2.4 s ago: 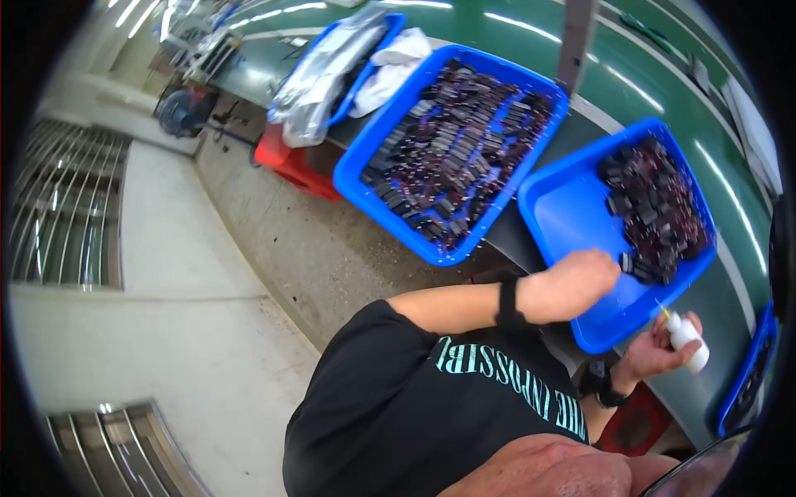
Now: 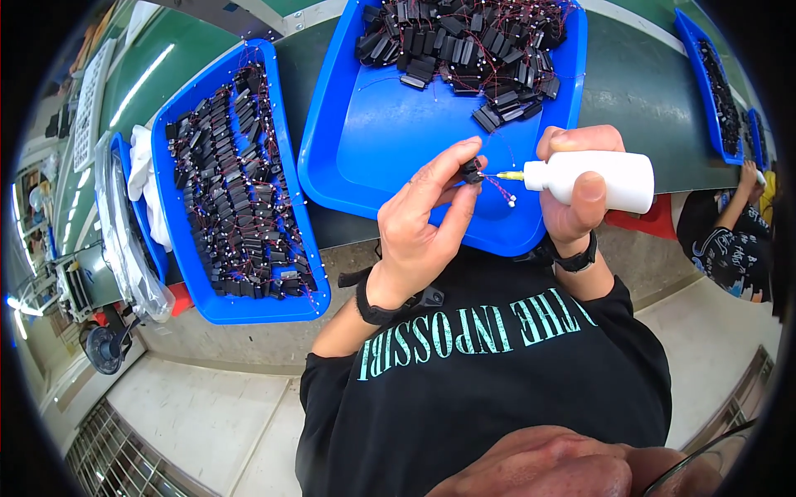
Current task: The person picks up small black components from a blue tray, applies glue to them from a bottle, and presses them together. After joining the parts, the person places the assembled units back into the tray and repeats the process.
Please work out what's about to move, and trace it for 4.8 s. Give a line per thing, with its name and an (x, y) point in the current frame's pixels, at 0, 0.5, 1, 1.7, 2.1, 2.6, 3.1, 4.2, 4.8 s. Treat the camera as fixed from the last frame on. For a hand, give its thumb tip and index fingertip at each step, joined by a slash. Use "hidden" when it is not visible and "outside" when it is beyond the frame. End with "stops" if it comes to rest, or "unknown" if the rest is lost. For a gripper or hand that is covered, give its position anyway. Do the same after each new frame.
right hand: (583, 182)/(556, 142) (598, 178)/(570, 137) (590, 175)/(560, 136) (585, 174)/(557, 134) (585, 173)/(556, 136) (585, 177)/(568, 134) (598, 183)/(564, 139) (604, 178)/(571, 132) (609, 172)/(572, 132)

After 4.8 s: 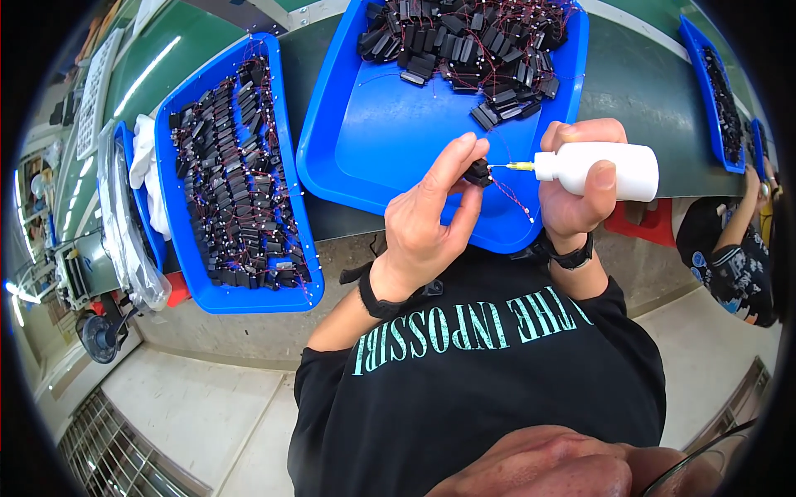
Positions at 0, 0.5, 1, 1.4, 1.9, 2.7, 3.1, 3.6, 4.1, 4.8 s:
white glue bottle with needle tip: (598, 170) (598, 163) (618, 166) (609, 145) (610, 150) (618, 145) (617, 142) (612, 163) (596, 180) (592, 173)
small black wired components: (478, 173) (480, 167) (386, 214) (167, 194) (175, 179) hidden hidden hidden hidden hidden
small black wired components: hidden hidden hidden hidden hidden hidden (465, 133) (457, 149) (463, 165) (464, 167)
left hand: (472, 184)/(464, 132) (475, 181)/(467, 129) (379, 230)/(350, 184) (177, 198)/(168, 181) (177, 192)/(170, 166) (463, 134)/(480, 117) (450, 144)/(461, 121) (458, 164)/(462, 140) (467, 177)/(468, 149) (460, 176)/(465, 153)
right hand: (604, 168)/(569, 129) (593, 162)/(563, 129) (635, 165)/(595, 130) (625, 134)/(583, 112) (624, 150)/(586, 121) (649, 139)/(598, 115) (644, 138)/(594, 115) (631, 165)/(585, 124) (591, 181)/(569, 135) (581, 171)/(557, 134)

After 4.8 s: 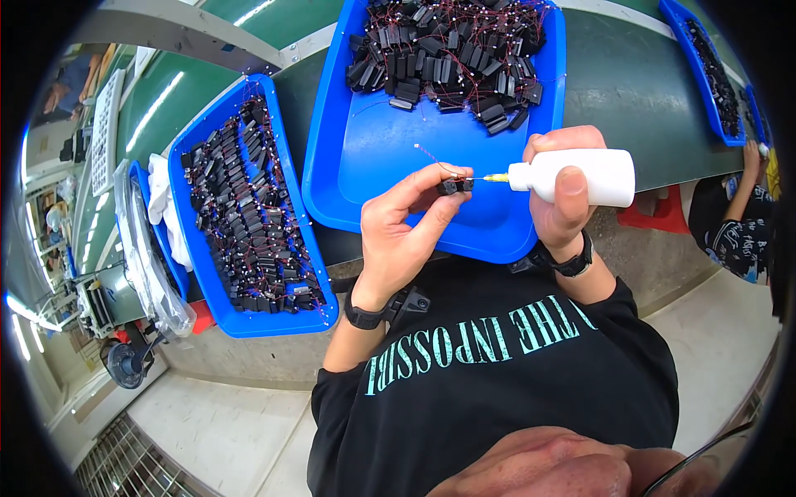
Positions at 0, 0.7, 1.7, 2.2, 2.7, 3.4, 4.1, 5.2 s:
white glue bottle with needle tip: (576, 176) (574, 175) (569, 185) (568, 182) (573, 181) (592, 135) (584, 141) (604, 141)
small black wired components: (456, 185) (456, 188) (463, 187) (463, 187) (468, 186) (201, 258) (201, 235) hidden
left hand: (454, 194)/(456, 172) (455, 197)/(458, 173) (460, 198)/(464, 171) (461, 198)/(463, 172) (464, 196)/(467, 169) (211, 262)/(199, 249) (207, 242)/(193, 229) (435, 176)/(437, 152)
right hand: (564, 176)/(539, 142) (567, 173)/(544, 138) (563, 192)/(541, 143) (556, 188)/(538, 143) (565, 186)/(544, 141) (606, 129)/(564, 113) (600, 131)/(556, 108) (638, 132)/(580, 114)

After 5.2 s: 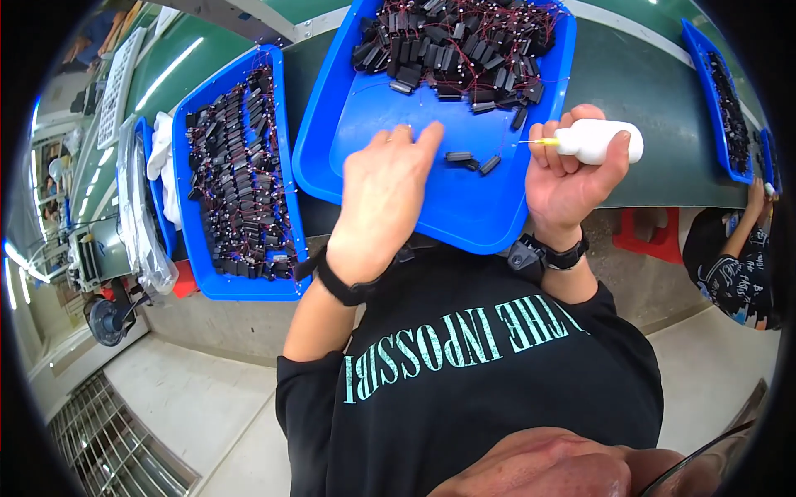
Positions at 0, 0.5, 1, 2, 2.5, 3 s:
small black wired components: (463, 160) (453, 150) (442, 138) (484, 156) (499, 156) (472, 158)
left hand: (422, 162)/(427, 138) (462, 170)/(465, 152) (425, 143)/(438, 126) (495, 164)/(482, 153) (496, 165)/(481, 166) (474, 170)/(470, 144)

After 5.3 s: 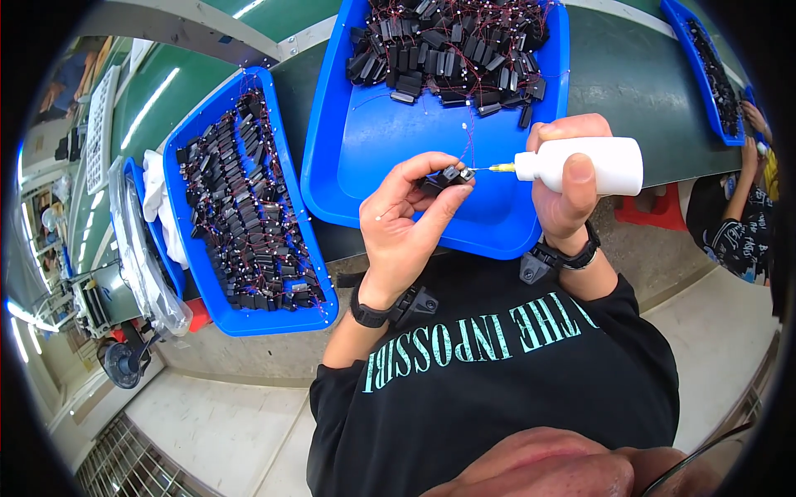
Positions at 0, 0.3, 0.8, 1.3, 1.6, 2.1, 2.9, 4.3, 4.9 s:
small black wired components: (449, 178) (449, 177) (449, 179) (449, 180) (450, 180) (459, 183) hidden (465, 176) (457, 181)
right hand: (574, 164)/(551, 129) (573, 161)/(550, 127) (574, 158)/(549, 125) (577, 159)/(551, 128) (590, 168)/(559, 131) (575, 182)/(551, 135) (574, 177)/(548, 133) (605, 173)/(571, 131) (594, 178)/(560, 133)

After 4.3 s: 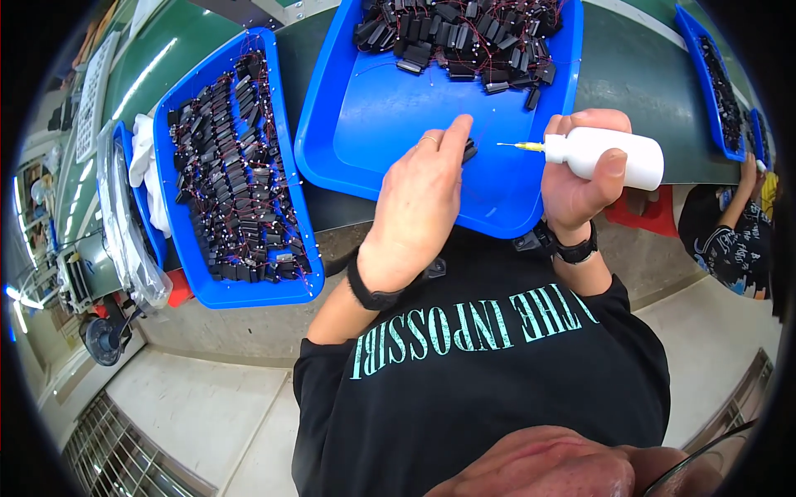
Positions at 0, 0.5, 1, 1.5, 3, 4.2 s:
white glue bottle with needle tip: (604, 155) (599, 158) (579, 164) (574, 160) (574, 157) (615, 131)
left hand: (452, 166)/(466, 120) (462, 163)/(441, 95) (459, 166)/(435, 97) unknown
right hand: (616, 156)/(583, 115) (606, 159)/(572, 114) (569, 168)/(548, 118) (560, 162)/(543, 118) (562, 159)/(546, 116) (636, 124)/(589, 97)

